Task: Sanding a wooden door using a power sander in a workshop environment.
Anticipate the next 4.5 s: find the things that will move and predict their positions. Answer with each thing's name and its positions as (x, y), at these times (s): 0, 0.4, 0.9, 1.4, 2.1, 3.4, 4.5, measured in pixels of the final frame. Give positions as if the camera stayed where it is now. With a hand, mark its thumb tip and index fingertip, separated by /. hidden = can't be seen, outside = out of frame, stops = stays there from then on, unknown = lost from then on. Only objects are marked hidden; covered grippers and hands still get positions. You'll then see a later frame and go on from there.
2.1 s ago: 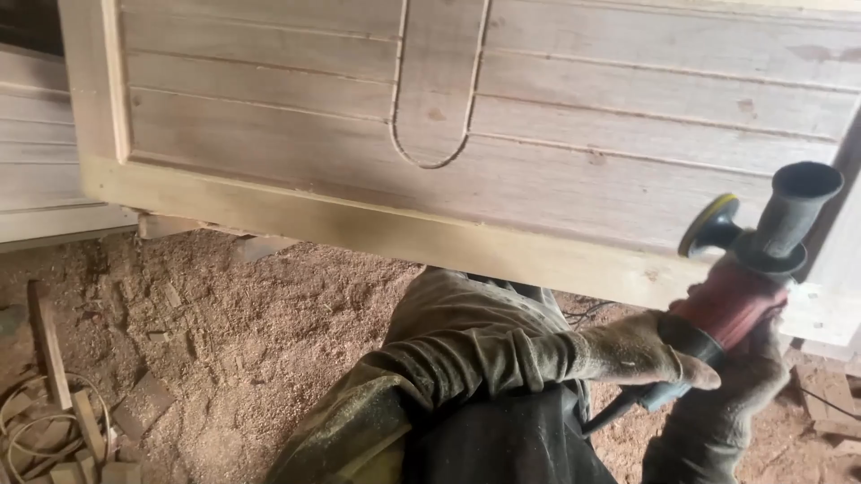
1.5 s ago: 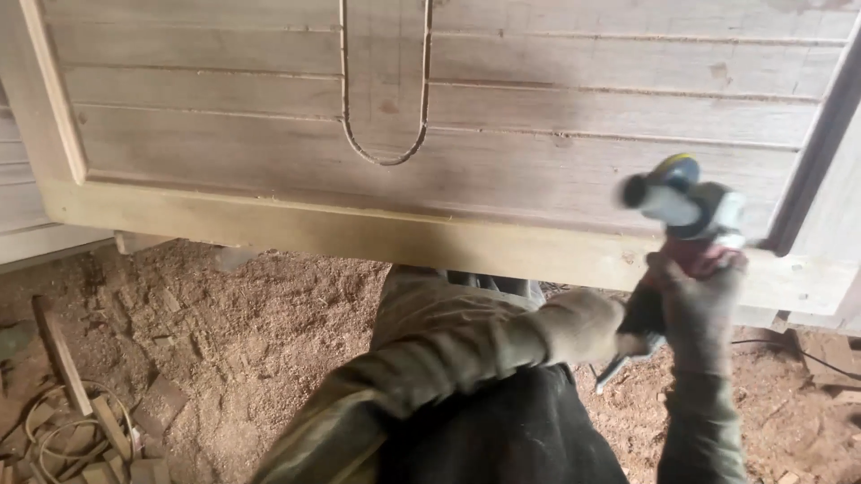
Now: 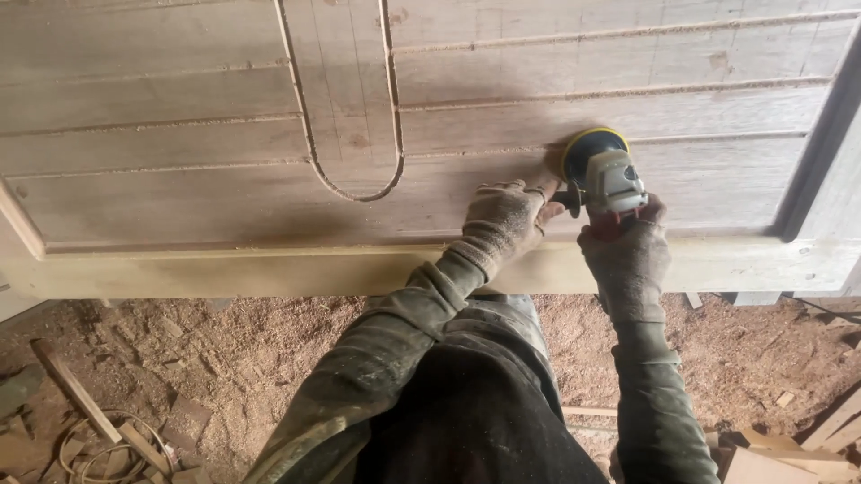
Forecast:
red and grey power sander with yellow-rimmed disc: (615, 196) (509, 184) (792, 104) (739, 103) (786, 44) outside (405, 34)
left hand: (555, 212)/(547, 189) (466, 216)/(460, 187) (721, 118)/(713, 92) (684, 119)/(676, 92) (728, 57)/(717, 29) (799, 11)/outside (363, 87)/(358, 62)
right hand: (583, 231)/(633, 201) (509, 224)/(542, 190) (727, 158)/(801, 123) (699, 160)/(754, 116) (740, 105)/(804, 60) (846, 52)/outside (420, 91)/(442, 35)

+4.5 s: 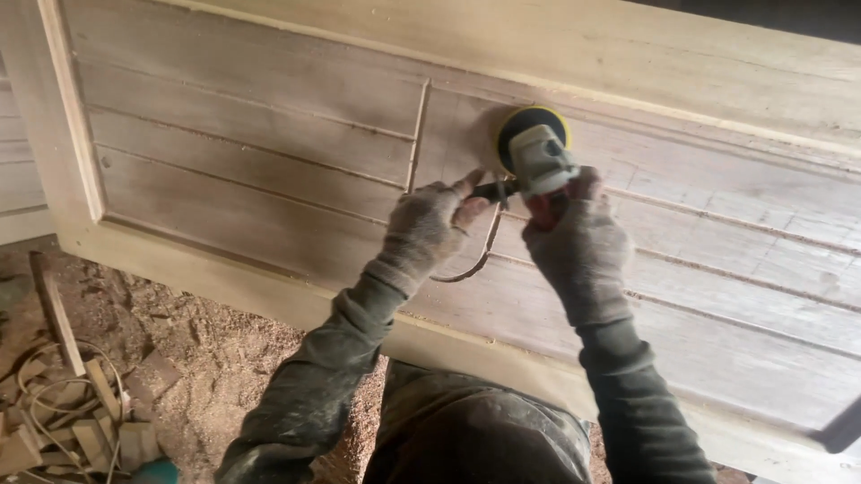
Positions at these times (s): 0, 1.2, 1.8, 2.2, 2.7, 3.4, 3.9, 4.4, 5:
red and grey power sander with yellow-rimmed disc: (543, 172) (536, 156) (501, 156) (514, 168) (569, 190) (855, 287) outside outside outside
left hand: (487, 206)/(485, 175) (462, 169)/(467, 132) (431, 172)/(437, 138) (450, 176)/(449, 154) (509, 213)/(505, 190) (780, 283)/(777, 249) (810, 300)/(809, 262) (811, 298)/(812, 262) (818, 339)/(822, 305)
right hand: (539, 226)/(579, 185) (509, 212)/(561, 174) (480, 207)/(521, 168) (499, 214)/(540, 183) (548, 237)/(597, 210) (797, 324)/outside (819, 336)/outside (813, 334)/outside (822, 377)/outside

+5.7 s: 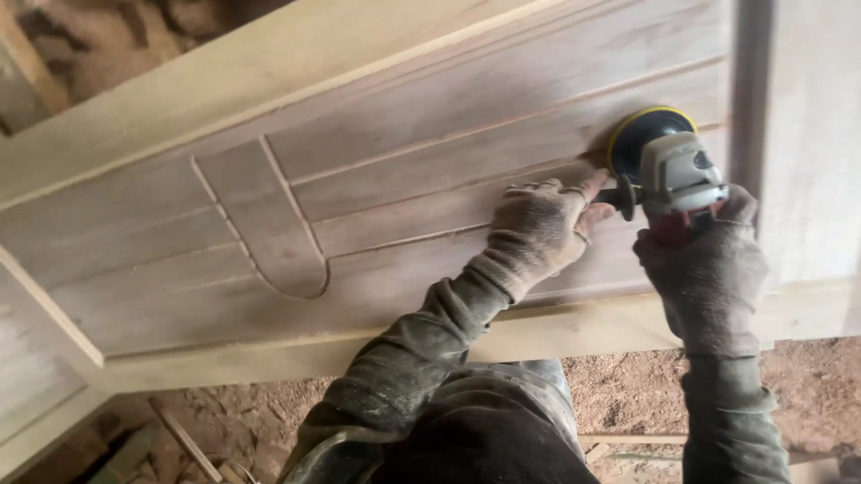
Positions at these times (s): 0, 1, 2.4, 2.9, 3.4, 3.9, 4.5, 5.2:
red and grey power sander with yellow-rimmed disc: (679, 186) (681, 212) (661, 174) (443, 246) (355, 298) (508, 282) (482, 283) (505, 302)
left hand: (595, 210)/(592, 170) (605, 227)/(606, 192) (590, 204)/(581, 164) (380, 266)/(386, 253) (324, 332)/(317, 319) (443, 313)/(436, 302) (429, 295)/(420, 299) (449, 319)/(447, 313)
right hand: (633, 237)/(704, 199) (642, 258)/(703, 223) (633, 229)/(696, 190) (441, 290)/(471, 254) (362, 336)/(378, 299) (494, 325)/(526, 287) (483, 325)/(506, 288) (517, 344)/(548, 310)

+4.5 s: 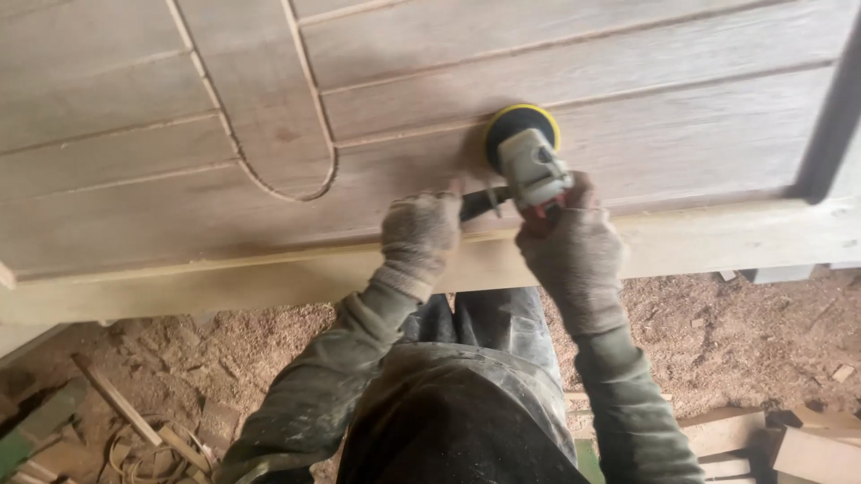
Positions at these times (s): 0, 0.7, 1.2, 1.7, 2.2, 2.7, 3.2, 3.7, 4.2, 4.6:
red and grey power sander with yellow-rimmed disc: (535, 179) (555, 207) (745, 207) (578, 212) (302, 248) (407, 240) (299, 242) (350, 209) (408, 201) (311, 218)
left hand: (467, 193)/(452, 199) (485, 225)/(481, 219) (645, 201)/(644, 202) (494, 227)/(487, 219) (274, 287)/(269, 278) (339, 255)/(338, 251) (272, 284)/(264, 270) (306, 239)/(301, 234) (354, 219)/(345, 221) (278, 245)/(270, 243)
right hand: (532, 228)/(567, 183) (565, 253)/(609, 214) (696, 255)/(760, 228) (562, 254)/(616, 219) (314, 287)/(318, 246) (405, 279)/(436, 242) (318, 279)/(324, 230) (354, 248)/(368, 208) (401, 250)/(433, 205) (319, 259)/(333, 215)

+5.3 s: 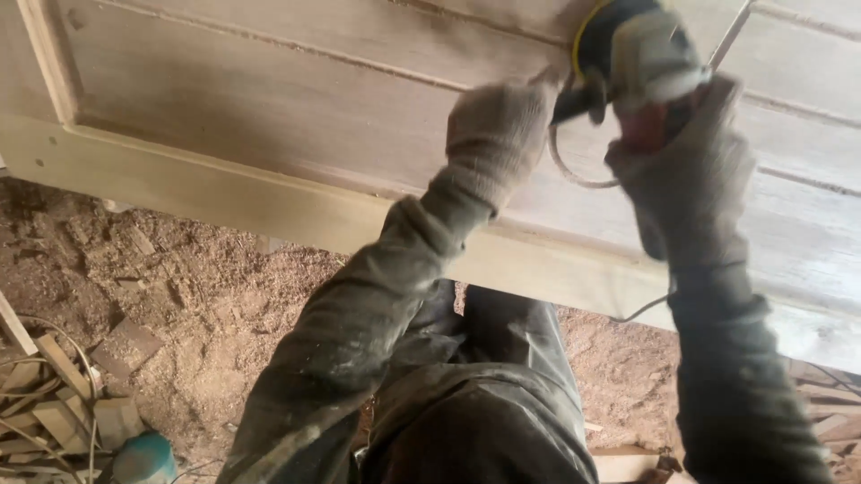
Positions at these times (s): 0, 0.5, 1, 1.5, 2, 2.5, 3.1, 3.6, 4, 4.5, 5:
red and grey power sander with yellow-rimmed disc: (652, 78) (551, 212) outside outside (859, 44) (618, 165) (657, 169) (646, 208) (750, 69) (720, 91) (774, 46)
left hand: (538, 127)/(532, 120) (480, 237)/(470, 234) (528, 58)/(526, 21) (577, 1)/outside (695, 58)/(706, 37) (534, 184)/(523, 187) (575, 189)/(557, 191) (560, 231)/(560, 218) (629, 111)/(623, 88) (606, 128)/(600, 110) (637, 100)/(635, 81)
right hand: (622, 156)/(688, 106) (548, 253)/(589, 210) (631, 73)/(697, 4) (692, 32)/outside (786, 116)/outside (599, 214)/(654, 168) (639, 217)/(698, 171) (637, 244)/(690, 208) (729, 135)/(804, 82) (706, 153)/(775, 105) (738, 129)/(819, 84)

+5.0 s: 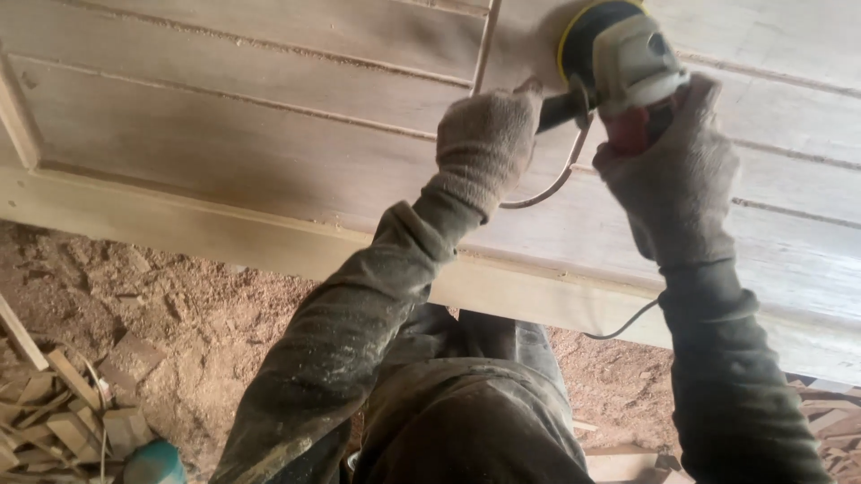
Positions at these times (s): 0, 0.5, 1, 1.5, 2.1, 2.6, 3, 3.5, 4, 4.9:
red and grey power sander with yellow-rimmed disc: (636, 78) (624, 84) (537, 157) (565, 75) (533, 181) (545, 164) (566, 2) (496, 189) (637, 45) (839, 99)
left hand: (532, 126)/(528, 109) (525, 120)/(526, 100) (462, 192)/(452, 182) (480, 113)/(470, 91) (460, 193)/(448, 183) (462, 195)/(453, 177) (470, 63)/(463, 33) (434, 217)/(422, 207) (537, 100)/(537, 86) (709, 120)/(702, 113)
right hand: (615, 153)/(671, 113) (616, 143)/(667, 102) (537, 211)/(572, 175) (565, 140)/(604, 89) (529, 215)/(566, 179) (530, 210)/(578, 166) (553, 78)/(600, 19) (501, 233)/(530, 191) (633, 128)/(687, 77) (784, 167)/outside

